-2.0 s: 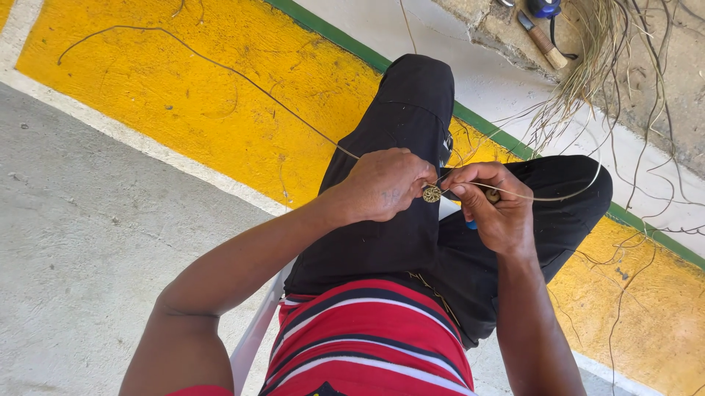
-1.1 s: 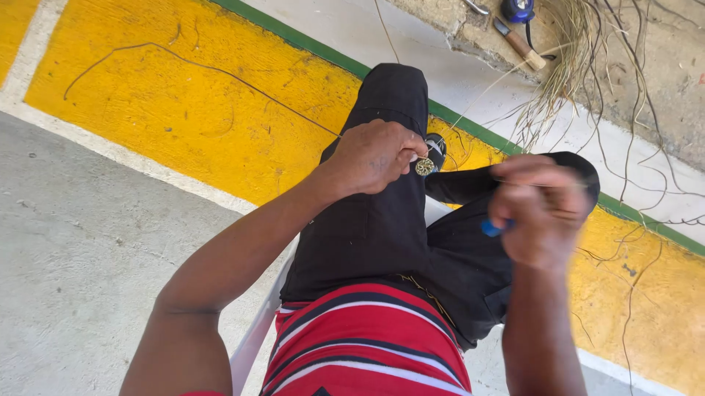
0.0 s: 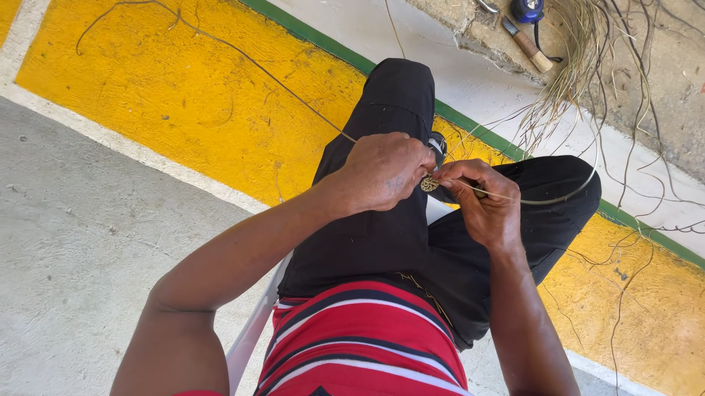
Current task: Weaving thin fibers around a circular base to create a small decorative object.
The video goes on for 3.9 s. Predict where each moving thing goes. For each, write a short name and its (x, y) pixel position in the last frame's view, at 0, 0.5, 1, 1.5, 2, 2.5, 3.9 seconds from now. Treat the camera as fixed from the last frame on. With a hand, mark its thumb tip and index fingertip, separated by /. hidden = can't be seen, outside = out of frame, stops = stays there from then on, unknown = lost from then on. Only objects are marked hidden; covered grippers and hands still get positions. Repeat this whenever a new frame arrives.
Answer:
small round woven fiber disc: (430, 184) (426, 174) (435, 172) (443, 170) (470, 194) (461, 188) (372, 140)
thin pale weaving fiber: (573, 195) (541, 255) (571, 247) (474, 297) (384, 323) (381, 275) (386, 191)
awl with blue and wooden handle: (479, 191) (469, 192) (459, 193) (458, 191) (480, 201) (481, 197) hidden
left hand: (423, 172)/(425, 175) (423, 169)/(423, 172) (429, 163)/(442, 158) (437, 168)/(449, 163) (459, 182)/(480, 181) (451, 173)/(472, 170) (366, 134)/(371, 133)
right hand: (444, 181)/(445, 175) (429, 185)/(433, 175) (441, 184)/(448, 171) (442, 180)/(449, 172) (462, 182)/(465, 178) (466, 180)/(455, 170) (381, 145)/(384, 142)

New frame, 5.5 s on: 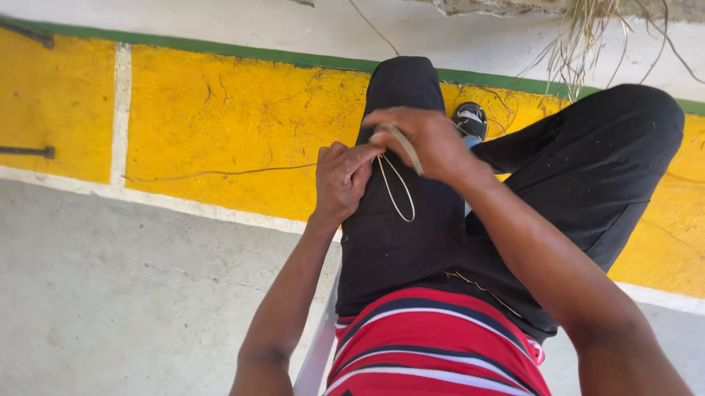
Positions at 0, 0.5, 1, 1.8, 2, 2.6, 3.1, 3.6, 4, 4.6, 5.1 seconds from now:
small round woven fiber disc: (380, 153) (402, 139) (386, 143) (403, 169) (402, 170) (400, 171) (398, 164) (397, 163) (397, 169) (394, 167) (417, 170)
thin pale weaving fiber: (409, 218) (398, 152) (387, 80) (456, 36) (470, 43) (479, 78) (523, 176) (518, 187) (514, 194) (475, 217) (389, 285)
awl with blue and wooden handle: hidden hidden hidden (448, 166) (447, 166) (437, 172) (434, 172) (431, 174) (431, 177) (439, 174) (446, 171)
left hand: (370, 158)/(380, 147) (388, 155)/(402, 142) (380, 145)/(384, 135) (393, 162)/(400, 156) (391, 162)/(399, 158) (391, 162)/(399, 159) (391, 157)/(398, 155) (393, 157)/(398, 154) (392, 164)/(399, 160) (387, 161)/(396, 157) (400, 167)/(413, 155)

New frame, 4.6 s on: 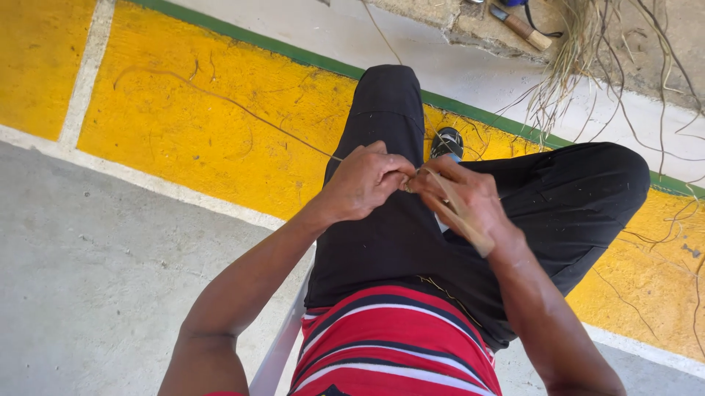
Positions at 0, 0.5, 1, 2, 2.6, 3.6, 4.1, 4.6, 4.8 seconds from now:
small round woven fiber disc: (409, 184) (433, 190) (432, 203) (380, 147) (376, 144) (385, 154) stops
thin pale weaving fiber: (479, 244) (389, 297) (383, 318) (395, 205) (411, 193) (389, 123) (390, 144) (400, 88) (404, 86)
awl with blue and wooden handle: (452, 198) (458, 196) (454, 204) (453, 138) (411, 152) hidden hidden hidden hidden
left hand: (404, 178)/(412, 175) (420, 185)/(434, 176) (416, 195)/(432, 187) (377, 144)/(384, 141) (368, 140)/(373, 140) (379, 158)/(384, 151) (379, 158)/(383, 149) (381, 164)/(390, 157) (383, 151)/(384, 143)
right hand: (421, 194)/(419, 181) (429, 186)/(427, 177) (427, 192)/(426, 185) (423, 129)/(428, 115) (388, 149)/(390, 144) (390, 84)/(393, 89) (380, 118)/(392, 123) outside/(419, 3) (435, 86)/(445, 97)

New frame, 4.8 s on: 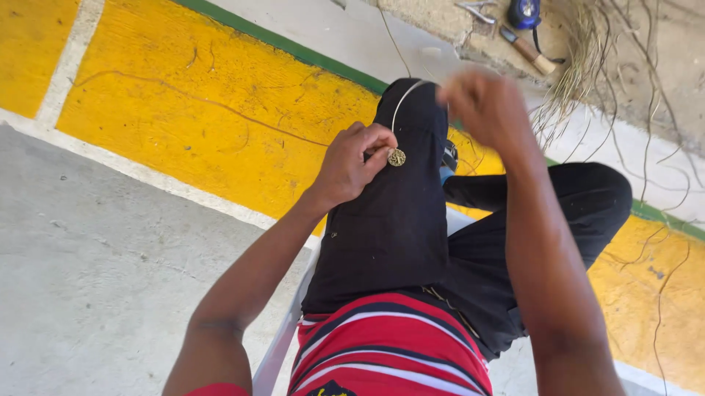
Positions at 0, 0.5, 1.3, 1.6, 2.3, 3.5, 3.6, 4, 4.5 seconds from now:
small round woven fiber disc: (397, 157) (443, 151) (423, 137) (434, 150) (434, 162) (434, 168) (434, 168) (432, 172) (430, 165)
thin pale weaving fiber: (412, 88) (498, 128) (458, 62) (452, 87) (467, 100) (462, 118) (457, 123) (457, 126) (451, 131)
awl with blue and wooden handle: hidden (474, 183) (469, 215) (470, 185) (466, 192) (457, 199) stops
left hand: (390, 152)/(391, 144) (441, 140)/(426, 133) (428, 144)/(434, 138) (439, 160)/(442, 148) (434, 172)/(440, 152) (429, 177)/(435, 168) (428, 180)/(433, 166) (425, 180)/(433, 162) (428, 171)/(434, 155)
right hand: (443, 91)/(451, 103) (457, 153)/(452, 151) (459, 213)/(465, 178) (455, 184)/(459, 162) (448, 188)/(445, 173) (452, 202)/(448, 173) (449, 202)/(448, 171) (445, 205)/(444, 176) (443, 200)/(442, 170)

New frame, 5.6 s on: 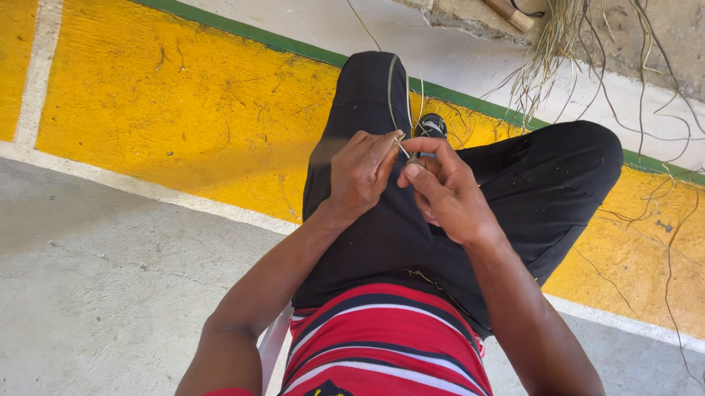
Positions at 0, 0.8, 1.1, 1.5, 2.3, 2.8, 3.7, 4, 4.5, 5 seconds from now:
small round woven fiber disc: (398, 136) (410, 146) (418, 149) (409, 154) (414, 162) (415, 176) (412, 179) (412, 178) (411, 181) (410, 193)
thin pale weaving fiber: (392, 72) (491, 111) (569, 143) (470, 58) (517, 52) (484, 54) (482, 54) (468, 84) (448, 97) (439, 142)
awl with blue and wooden handle: (420, 167) (659, 115) (566, 153) (479, 190) (490, 189) (462, 184) (457, 182) (457, 177) (455, 184) hidden
left hand: (395, 149)/(397, 130) (414, 154)/(420, 152) (423, 157)/(425, 163) (413, 162)/(417, 168) (419, 173)/(414, 179) (413, 186)/(410, 188) (404, 186)/(410, 187) (406, 189)/(406, 185) (411, 190)/(412, 189) (406, 201)/(411, 205)
right hand: (411, 169)/(406, 151) outside/(688, 107) outside/(695, 124) (486, 136)/(494, 119) (457, 171)/(472, 162) (419, 188)/(424, 179) (418, 191)/(421, 182) (418, 182)/(424, 173) (422, 190)/(421, 179) (429, 129)/(429, 131)

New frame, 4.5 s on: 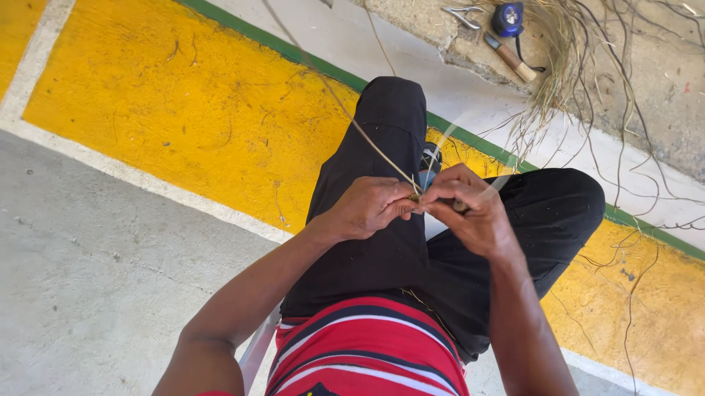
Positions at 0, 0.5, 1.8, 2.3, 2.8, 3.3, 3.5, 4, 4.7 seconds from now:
small round woven fiber disc: (415, 198) (415, 210) (374, 148) (372, 155) (379, 157) (384, 153) (387, 156) (382, 159) (385, 165)
thin pale weaving fiber: (463, 124) (447, 165) (391, 90) (393, 84) (400, 117) (383, 71) (405, 94) (453, 52) (463, 94)
awl with blue and wooden handle: (459, 206) hidden (404, 160) (412, 140) (436, 143) (408, 6) (422, 64) (450, 186) (430, 175)
left hand: (414, 206)/(416, 206) (410, 216)/(414, 221) (365, 146)/(369, 138) (366, 159)/(375, 151) (370, 162)/(383, 155) (373, 159)/(388, 150) (377, 158)/(381, 138) (377, 148)/(384, 147) (382, 154)/(385, 156)
right hand: (427, 208)/(428, 197) (439, 151)/(439, 153) (383, 154)/(384, 145) (386, 128)/(391, 127) (407, 138)/(408, 123) outside (466, 2)/(458, 12) (418, 166)/(426, 155) (399, 164)/(400, 156)

